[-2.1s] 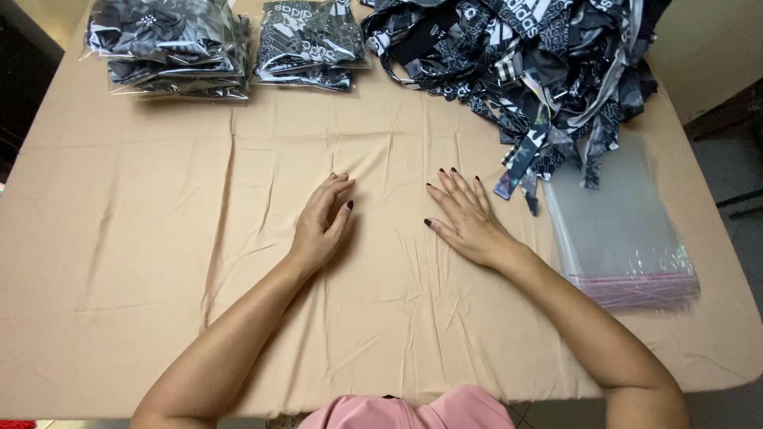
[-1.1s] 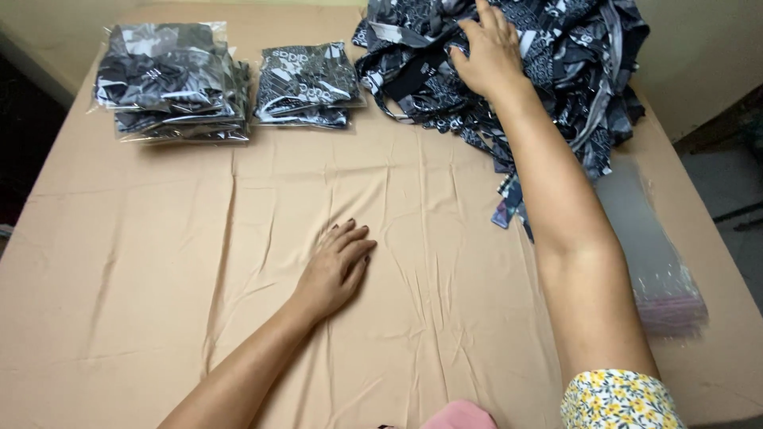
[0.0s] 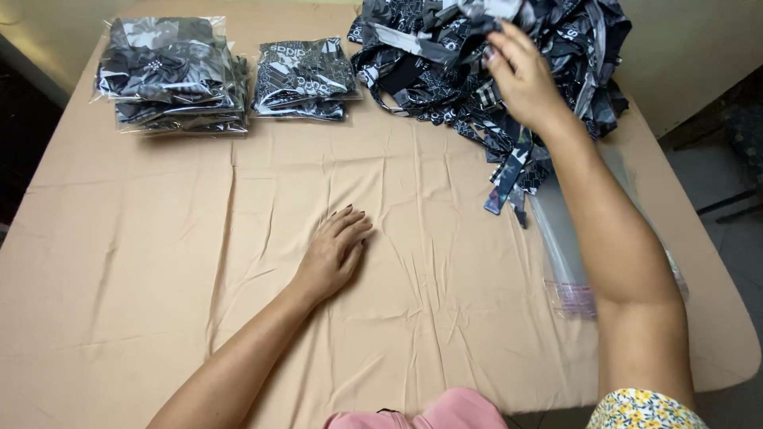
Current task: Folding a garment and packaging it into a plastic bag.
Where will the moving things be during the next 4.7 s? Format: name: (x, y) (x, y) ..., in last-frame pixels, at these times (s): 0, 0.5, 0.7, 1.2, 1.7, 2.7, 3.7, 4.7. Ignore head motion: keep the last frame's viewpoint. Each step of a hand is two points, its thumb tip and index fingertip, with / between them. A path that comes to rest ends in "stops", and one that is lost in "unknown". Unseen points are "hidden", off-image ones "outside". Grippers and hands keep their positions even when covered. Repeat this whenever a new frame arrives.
gray and black patterned garment with straps: (451, 29) (429, 159) (427, 202) (445, 226) (388, 246) (382, 245) (386, 238) (404, 227)
left hand: (360, 246)/(369, 227) (365, 238)/(369, 210) (392, 236)/(386, 195) (397, 218)/(402, 205) (355, 223)/(357, 217) (346, 218)/(335, 193) (303, 202)/(308, 183) (358, 202)/(362, 177)
right hand: (492, 57)/(491, 35) (464, 164)/(445, 147) (462, 193)/(430, 175) (535, 173)/(487, 130) (404, 269)/(394, 222) (398, 235)/(391, 232) (430, 235)/(428, 231) (471, 195)/(469, 193)

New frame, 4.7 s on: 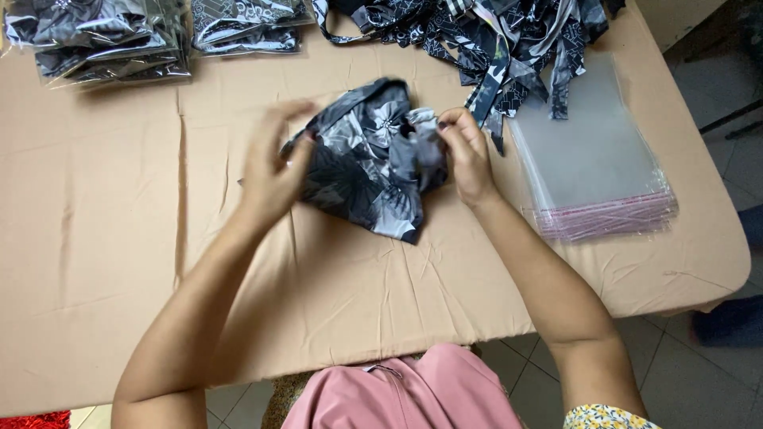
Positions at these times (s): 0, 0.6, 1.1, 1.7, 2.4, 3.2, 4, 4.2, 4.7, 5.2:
gray and black patterned garment with straps: (370, 161) (354, 161) stops
left hand: (313, 135)/(314, 106) (365, 186)/(366, 171) (363, 180)/(360, 162) (361, 181)/(360, 170) (361, 180)/(360, 175) (359, 179)/(360, 173) (358, 180)/(360, 173) (359, 179)/(361, 174) (362, 184)/(361, 176) (360, 181)/(356, 167)
right hand: (442, 122)/(440, 119) (382, 185)/(381, 171) (385, 173)/(382, 161) (383, 181)/(378, 169) stops

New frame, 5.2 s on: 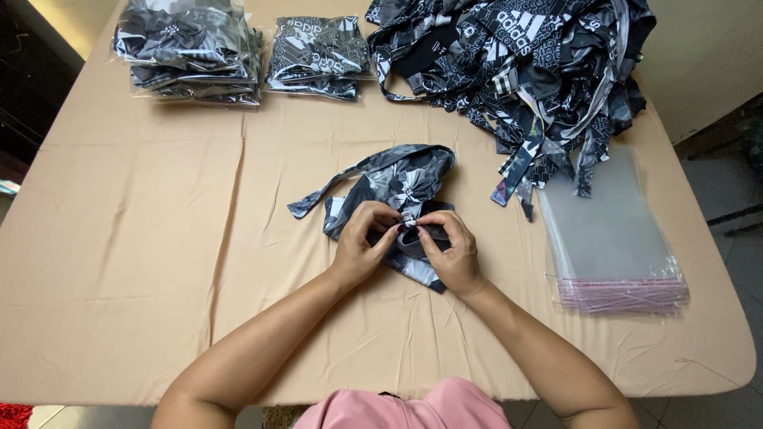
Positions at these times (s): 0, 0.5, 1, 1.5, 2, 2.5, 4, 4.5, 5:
left hand: (398, 226)/(397, 213) (401, 230)/(402, 221) (401, 228)/(401, 223) (404, 227)/(406, 206) (407, 239)/(414, 215) (407, 240)/(409, 218) (409, 241)/(414, 219) stops
right hand: (419, 229)/(419, 221) (418, 230)/(417, 223) (415, 232)/(418, 223) (421, 228)/(426, 213) (421, 232)/(423, 213) (408, 235)/(419, 234) stops

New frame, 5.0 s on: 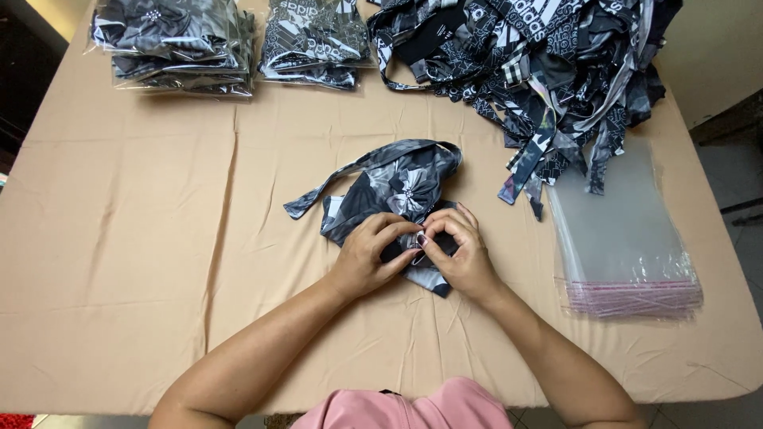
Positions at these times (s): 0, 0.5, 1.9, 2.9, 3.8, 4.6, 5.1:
gray and black patterned garment with straps: (393, 205) (393, 204) (405, 211) (411, 215) (411, 227) (405, 228) (414, 229)
left hand: (418, 250)/(420, 227) (417, 252)/(419, 229) (394, 228)/(406, 220) (248, 54)/(273, 57) (393, 196)/(390, 175) (344, 179)/(349, 163) (373, 201)/(369, 196)
right hand: (418, 241)/(427, 244) (418, 242)/(426, 244) (472, 196)/(483, 181) (489, 201)/(489, 175) (392, 301)/(385, 280) (551, 74)/(511, 95) (441, 111)/(433, 93)

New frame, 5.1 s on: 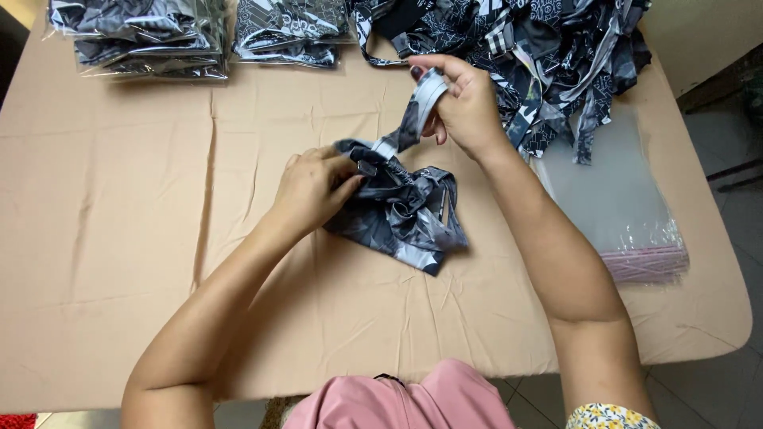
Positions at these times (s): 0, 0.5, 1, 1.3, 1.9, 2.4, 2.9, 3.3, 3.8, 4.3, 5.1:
left hand: (355, 179)/(351, 175) (372, 158)/(378, 148) (372, 163)/(376, 149) (382, 175)/(385, 166) (370, 162)/(369, 150) (361, 159)/(359, 146) (372, 164)/(366, 140) (370, 163)/(365, 146) (371, 165)/(366, 152) (368, 166)/(368, 155) (377, 170)/(378, 163)
right hand: (419, 81)/(411, 62) (427, 81)/(420, 45) (409, 102)/(425, 49) (394, 125)/(410, 58) (384, 143)/(384, 139) (395, 112)/(387, 110) (389, 138)/(388, 126) (392, 135)/(393, 130) (387, 145)/(390, 130) (385, 153)/(387, 136) (389, 143)/(389, 131)

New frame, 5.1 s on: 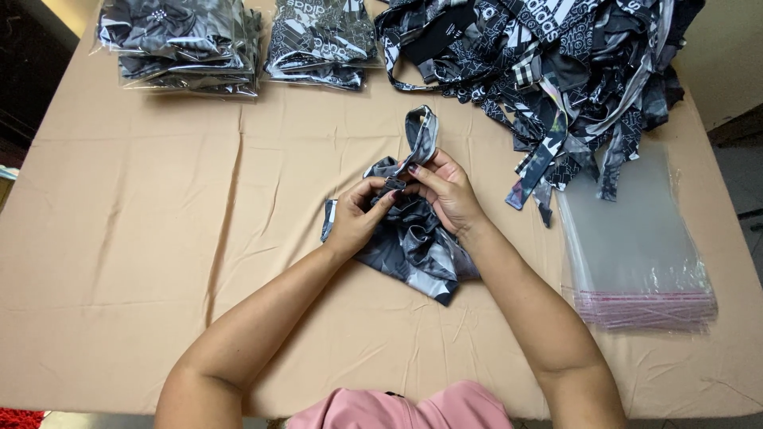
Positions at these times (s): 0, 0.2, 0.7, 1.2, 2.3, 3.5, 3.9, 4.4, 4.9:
right hand: (412, 168)/(413, 156) (414, 168)/(414, 158) (415, 167)/(415, 155) (413, 176)/(413, 162) (408, 183)/(404, 172) (407, 179)/(412, 156) stops

